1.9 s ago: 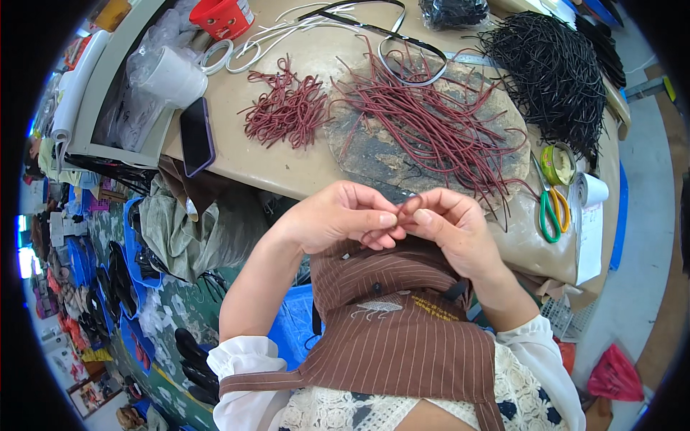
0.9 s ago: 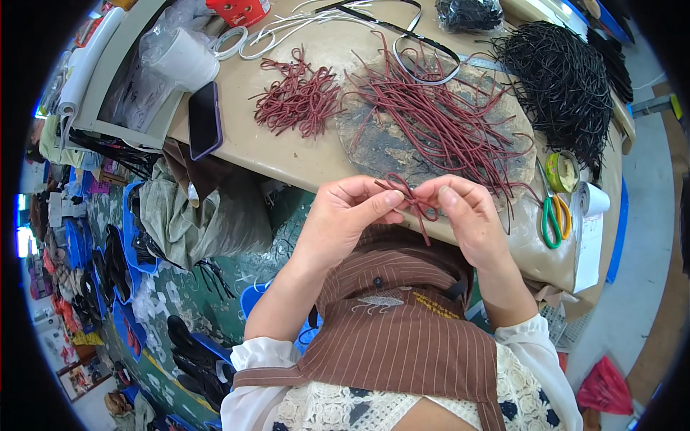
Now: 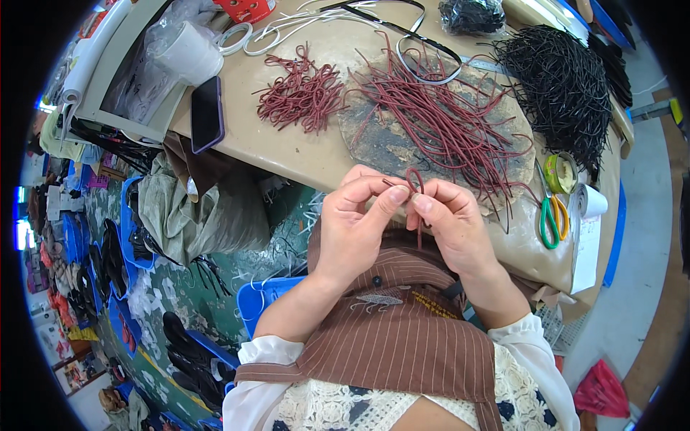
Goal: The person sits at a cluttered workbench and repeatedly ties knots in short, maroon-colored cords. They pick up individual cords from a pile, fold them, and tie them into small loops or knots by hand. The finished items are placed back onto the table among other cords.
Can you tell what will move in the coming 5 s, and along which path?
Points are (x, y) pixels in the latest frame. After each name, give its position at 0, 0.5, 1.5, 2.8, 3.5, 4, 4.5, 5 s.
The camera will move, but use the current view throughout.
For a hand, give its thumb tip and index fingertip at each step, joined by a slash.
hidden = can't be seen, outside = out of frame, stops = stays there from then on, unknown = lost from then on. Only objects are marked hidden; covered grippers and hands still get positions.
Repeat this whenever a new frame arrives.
maroon cord: (414, 192) (347, 137) hidden hidden hidden hidden hidden hidden
maroon cord: hidden hidden (439, 143) (406, 168) (431, 191) (461, 250) (431, 193) (417, 192)
left hand: (399, 192)/(404, 190) (323, 128)/(333, 133) (408, 144)/(419, 126) (396, 151)/(405, 146) (425, 195)/(438, 194) (446, 265)/(434, 162) (421, 207)/(428, 186) (405, 188)/(417, 185)
right hand: (420, 199)/(413, 209) (429, 181)/(424, 159) (465, 161)/(454, 157) (402, 210)/(402, 159) (445, 196)/(445, 183) (457, 201)/(457, 190) (445, 247)/(440, 224) (419, 211)/(433, 208)

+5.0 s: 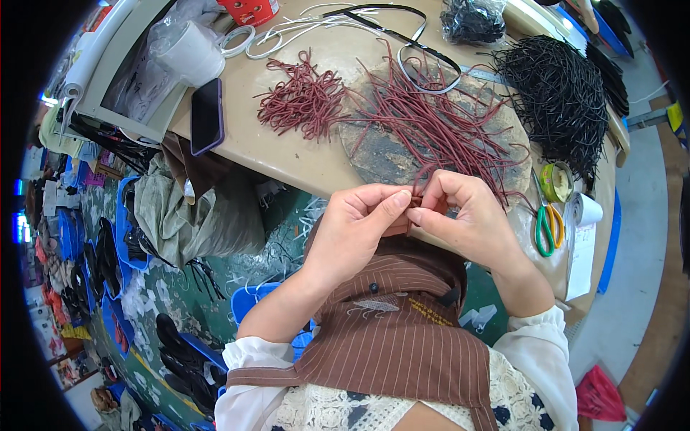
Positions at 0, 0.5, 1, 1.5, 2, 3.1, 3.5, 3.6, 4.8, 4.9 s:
maroon cord: (416, 199) (423, 204) (426, 194) (423, 195) (441, 243) (451, 215) (451, 218) (450, 219) hidden hidden
left hand: (405, 196)/(416, 193) (407, 208)/(422, 205) (408, 185)/(422, 187) (401, 176)/(407, 175) (429, 221)/(434, 234) (448, 210)/(452, 215) (448, 222)/(448, 226) (447, 223)/(447, 227) (405, 77)/(414, 62) (414, 85)/(420, 70)
right hand: (417, 219)/(431, 215) (425, 228)/(445, 212) (427, 211)/(443, 192) (438, 208)/(428, 202) (463, 229)/(459, 220) (489, 196)/(474, 194) (473, 204)/(459, 201) (475, 204)/(459, 202) (457, 94)/(452, 88) (470, 101)/(459, 100)

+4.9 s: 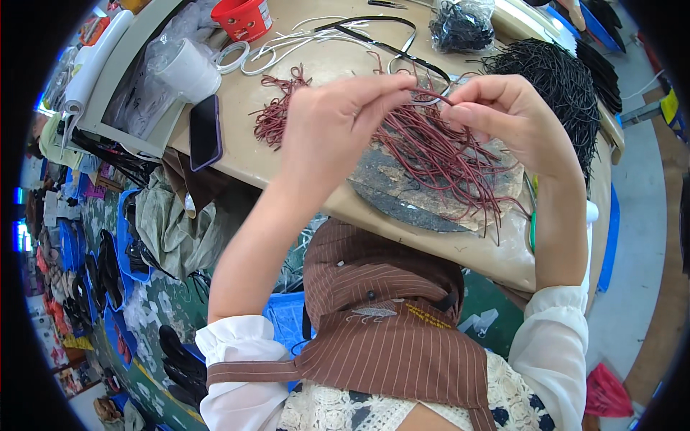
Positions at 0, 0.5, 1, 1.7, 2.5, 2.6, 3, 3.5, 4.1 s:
maroon cord: (430, 94) (422, 151) (383, 154) (417, 196) (417, 205) (411, 203) (411, 206) (416, 214) (413, 205)
left hand: (399, 101)/(405, 85) (421, 162)/(431, 158) (352, 134)/(362, 132) (412, 208)/(415, 177) (406, 216)/(411, 199) (403, 213)/(407, 200) (398, 205)/(407, 205) (400, 215)/(414, 213) (387, 188)/(395, 190)
right hand: (454, 114)/(444, 113) (443, 138)/(436, 112) (424, 166)/(418, 159) (449, 196)/(445, 190) (429, 241)/(422, 226) (418, 233)/(416, 223) (410, 225)/(425, 226) (418, 233)/(439, 214) (416, 224)/(431, 209)

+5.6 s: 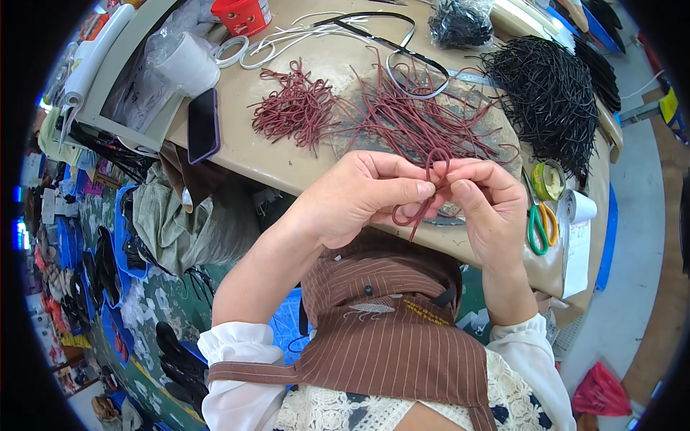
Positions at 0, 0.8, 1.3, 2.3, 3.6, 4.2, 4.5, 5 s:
maroon cord: hidden hidden hidden (454, 122) (372, 120) (409, 172) (449, 233) (422, 195)
left hand: (427, 186)/(435, 187) (415, 184)/(417, 190) (404, 190)/(411, 194) (409, 130)/(434, 106) (367, 115)/(377, 110) (412, 183)/(422, 173) (430, 254)/(425, 168) (417, 209)/(420, 182)
right hand: (464, 181)/(452, 174) (438, 200)/(445, 181) (433, 199)/(445, 171) (478, 138)/(472, 128) (415, 161)/(409, 136) (431, 178)/(425, 164) (464, 189)/(462, 179) (443, 240)/(431, 215)

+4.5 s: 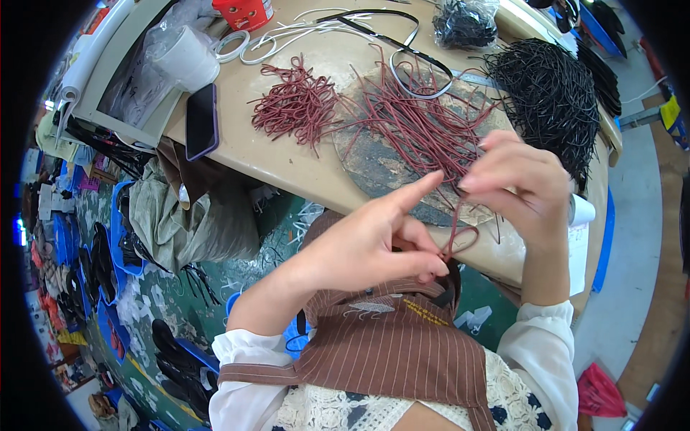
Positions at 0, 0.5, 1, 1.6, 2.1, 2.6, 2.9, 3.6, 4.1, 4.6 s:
maroon cord: (454, 237) (427, 197) (420, 186) (431, 194) (434, 191) (438, 210) (428, 232) (449, 217) stops
left hand: (434, 258)/(429, 170) (422, 211)/(425, 184) (403, 189)/(413, 187) (409, 189)/(428, 196) (408, 174)/(414, 175) (405, 183)/(415, 193) (436, 223)/(436, 224) (444, 205)/(449, 205) (445, 203)/(450, 202) (443, 205)/(444, 205)
right hand: (470, 193)/(469, 183) (448, 243)/(436, 218) (418, 210)/(431, 207) (422, 215)/(452, 197) (442, 202)/(444, 198) (452, 218)/(443, 208) (452, 212)/(452, 203) (486, 192)/(470, 190) (508, 189)/(466, 177) (477, 198)/(458, 190)

